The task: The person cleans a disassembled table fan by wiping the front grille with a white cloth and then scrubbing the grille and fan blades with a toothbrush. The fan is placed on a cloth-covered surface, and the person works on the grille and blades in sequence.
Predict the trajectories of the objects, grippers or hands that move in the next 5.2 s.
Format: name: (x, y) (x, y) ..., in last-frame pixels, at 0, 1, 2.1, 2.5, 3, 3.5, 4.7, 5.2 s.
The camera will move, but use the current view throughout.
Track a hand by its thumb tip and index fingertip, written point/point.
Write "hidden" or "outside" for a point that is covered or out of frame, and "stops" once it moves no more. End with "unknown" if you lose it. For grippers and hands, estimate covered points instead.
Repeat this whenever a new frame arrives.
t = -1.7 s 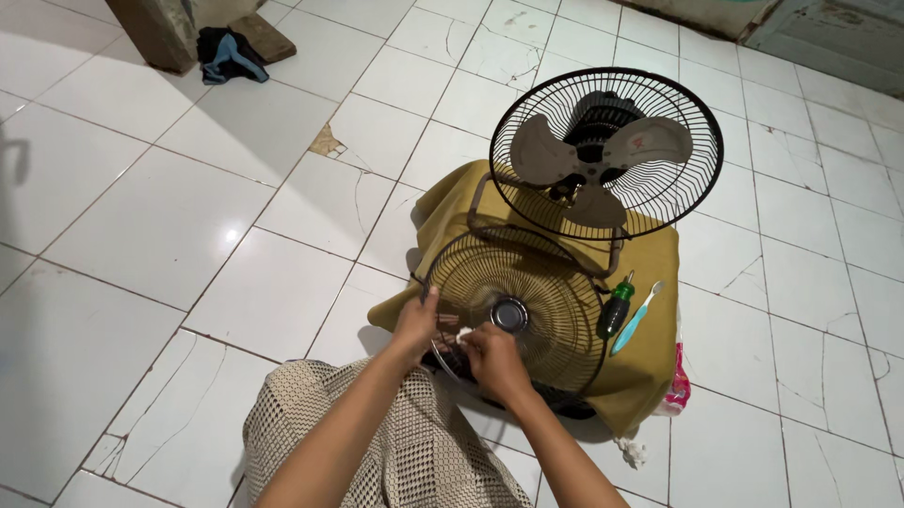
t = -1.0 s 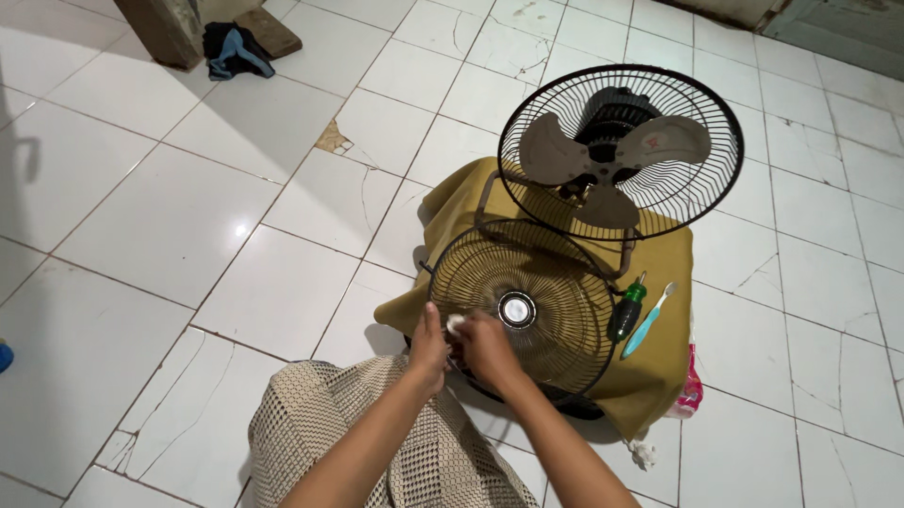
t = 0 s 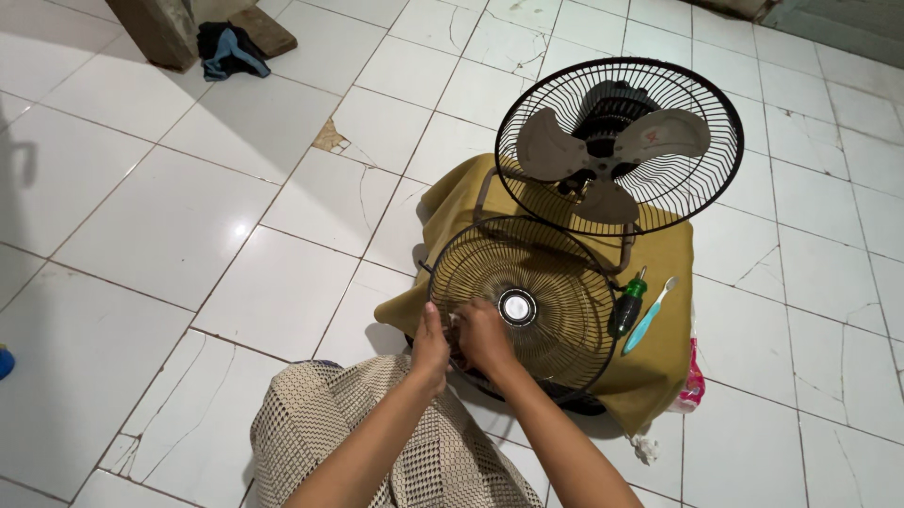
small white wiping cloth: (453, 319) (448, 329) (509, 330) (490, 360) (495, 354) (502, 343) (457, 306) (539, 350)
left hand: (427, 309)/(433, 310) (426, 306)/(432, 307) (443, 320)/(434, 319) stops
right hand: (463, 320)/(457, 313) (454, 335)/(451, 331) (515, 332)/(513, 328) (502, 365)/(488, 362) (515, 366)/(493, 360) (515, 360)/(512, 360) (464, 309)/(462, 305) (540, 358)/(549, 359)

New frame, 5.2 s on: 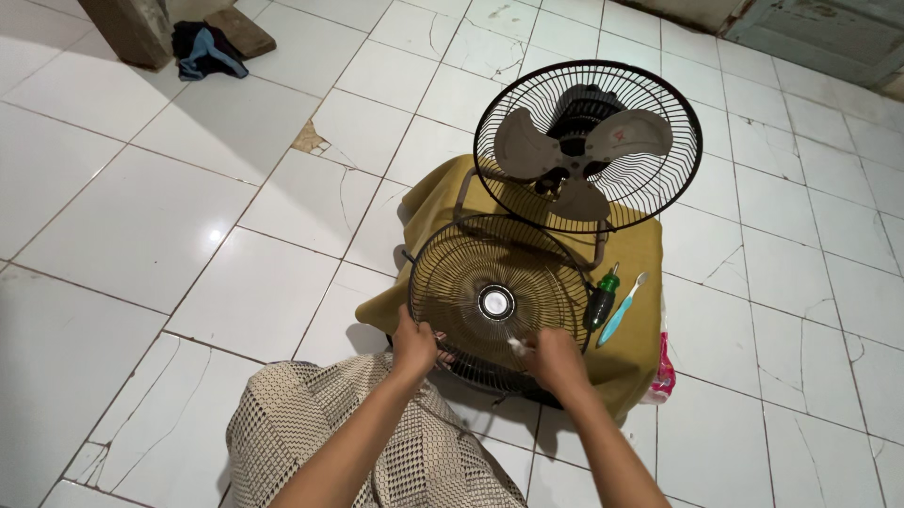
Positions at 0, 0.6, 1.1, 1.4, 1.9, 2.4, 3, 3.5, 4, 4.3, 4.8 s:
black wire front fan grille: (497, 302) (493, 298) (481, 295) (482, 294) (482, 296) (479, 296) (481, 298) (481, 297) (477, 299) (477, 301) (484, 302)
small white wiping cloth: (517, 344) (510, 338) (428, 322) (428, 332) (418, 327) (500, 346) (525, 331) (462, 343) (625, 295) (641, 324) hidden
left hand: (423, 321)/(414, 298) (416, 299)/(417, 292) (404, 308)/(396, 296) (404, 307)/(397, 297) (404, 308)/(403, 298) (403, 308)/(393, 297) (406, 324)/(395, 300) (405, 324)/(387, 302) (405, 321)/(399, 304) (407, 321)/(402, 303) (415, 328)/(411, 316)
right hand: (518, 352)/(526, 353) (529, 349)/(524, 333) (438, 334)/(429, 322) (445, 345)/(435, 338) (429, 327)/(422, 319) (506, 355)/(499, 352) (530, 332)/(526, 327) (465, 345)/(462, 339) (642, 290)/(648, 284) (663, 326)/(665, 320) (659, 347)/(668, 351)

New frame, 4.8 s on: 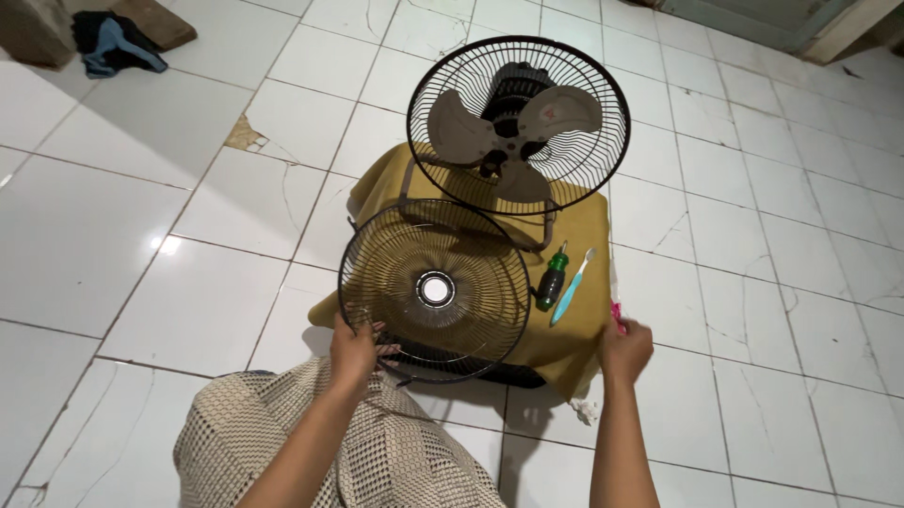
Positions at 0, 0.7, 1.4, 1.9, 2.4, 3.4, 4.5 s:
turquoise and white toothbrush: (572, 288) (486, 278) (443, 304) (423, 315) (456, 287) (458, 277) (394, 313)
left hand: (365, 323)/(362, 310) (351, 301)/(357, 295) (360, 311)/(356, 295) (361, 314)/(353, 294) (361, 314)/(351, 296) (364, 312)/(356, 293) (360, 300)/(369, 298)
right hand: (610, 317)/(618, 321) (518, 313)/(516, 302) (471, 317)/(468, 308) (456, 312)/(460, 311) (477, 293)/(488, 297) (482, 281)/(488, 284) (429, 314)/(433, 317)

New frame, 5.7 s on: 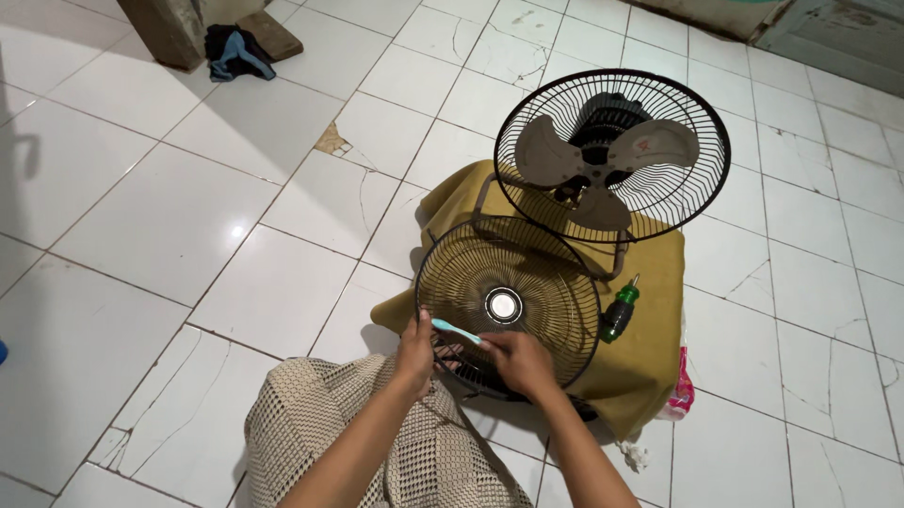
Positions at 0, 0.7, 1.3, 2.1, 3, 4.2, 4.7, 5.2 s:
black wire front fan grille: (504, 306) (507, 306) (507, 309) (503, 306) (507, 308) (490, 299) stops
turquoise and white toothbrush: (465, 334) (507, 366) (501, 365) (533, 373) (496, 369) (474, 354) (468, 350) (475, 361)
left hand: (424, 313)/(435, 312) (425, 312)/(433, 310) (426, 302)/(435, 299) (422, 304)/(428, 304) (426, 306)/(433, 307) (438, 351)/(434, 332) (447, 349)/(434, 348) (430, 343)/(431, 330)
right hand: (483, 346)/(482, 338) (525, 371)/(522, 366) (525, 366)/(522, 361) (555, 375)/(554, 372) (522, 372)/(519, 366) (496, 358)/(495, 351) (486, 356)/(487, 348) (497, 363)/(497, 357)

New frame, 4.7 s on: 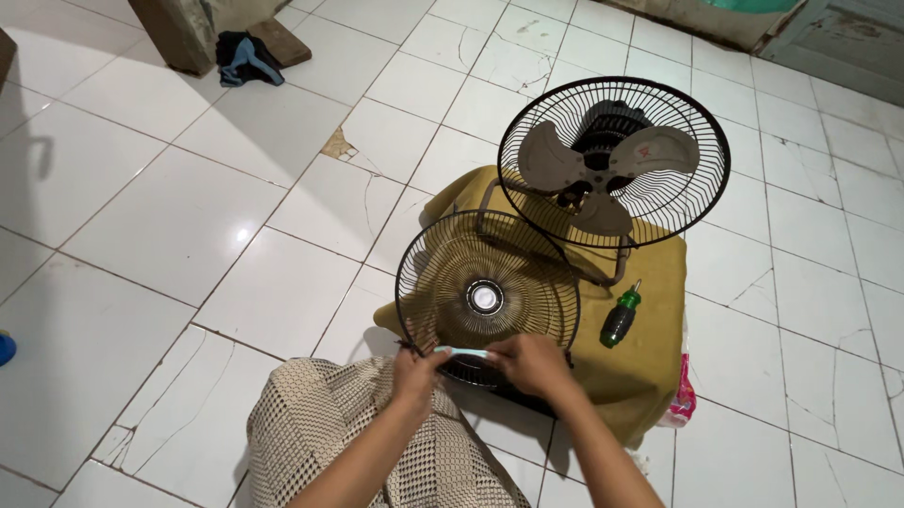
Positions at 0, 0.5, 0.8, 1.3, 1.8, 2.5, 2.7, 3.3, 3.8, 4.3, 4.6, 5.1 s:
turquoise and white toothbrush: (469, 353) (476, 363) (514, 370) (531, 370) (505, 367) (534, 356) (518, 361) (565, 337) (556, 326) (550, 292) (464, 277) (431, 300)
left hand: (448, 351)/(435, 350) (431, 346)/(432, 333) (415, 346)/(420, 339) (416, 336)/(415, 333) (418, 359)/(382, 318) (412, 333)/(403, 302) (411, 335)/(401, 299) (410, 331)/(399, 296) (419, 333)/(403, 310) (413, 338)/(404, 301) (414, 339)/(404, 302) (418, 322)/(405, 302)
right hand: (486, 358)/(488, 350) (497, 365)/(497, 359) (533, 367)/(530, 364) (553, 369)/(551, 364) (528, 369)/(524, 362) (550, 355)/(552, 347) (538, 360)/(537, 352) (587, 333)/(585, 332) (581, 331)/(580, 328) (566, 312)/(565, 304) (482, 291)/(476, 288) (453, 317)/(446, 302)

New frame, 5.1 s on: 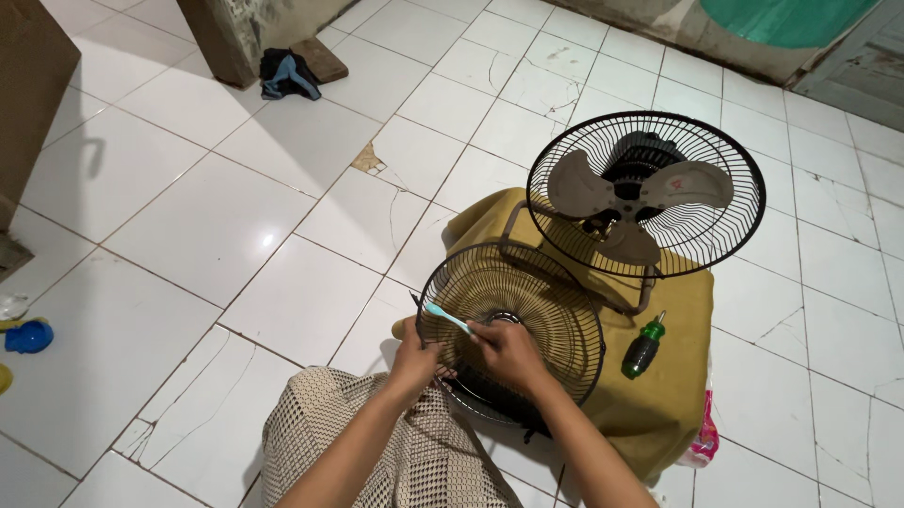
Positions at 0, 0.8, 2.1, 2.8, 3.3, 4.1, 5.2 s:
black wire front fan grille: (508, 333) (509, 332) (512, 339) (521, 354) (572, 361) (700, 397) (661, 417)
turquoise and white toothbrush: (453, 320) (495, 268) (546, 332) (584, 358) (708, 405) outside outside
left hand: (439, 341)/(427, 320) (432, 339)/(426, 320) (442, 346)/(442, 324) (446, 364)/(447, 341) (485, 370)/(478, 341) (596, 397)/(594, 366) (602, 395)/(595, 376)
right hand: (475, 339)/(468, 323) (501, 289)/(503, 281) (556, 354)/(552, 342) (597, 369)/(602, 400) (702, 421)/(713, 420) outside (702, 498)/(699, 493)

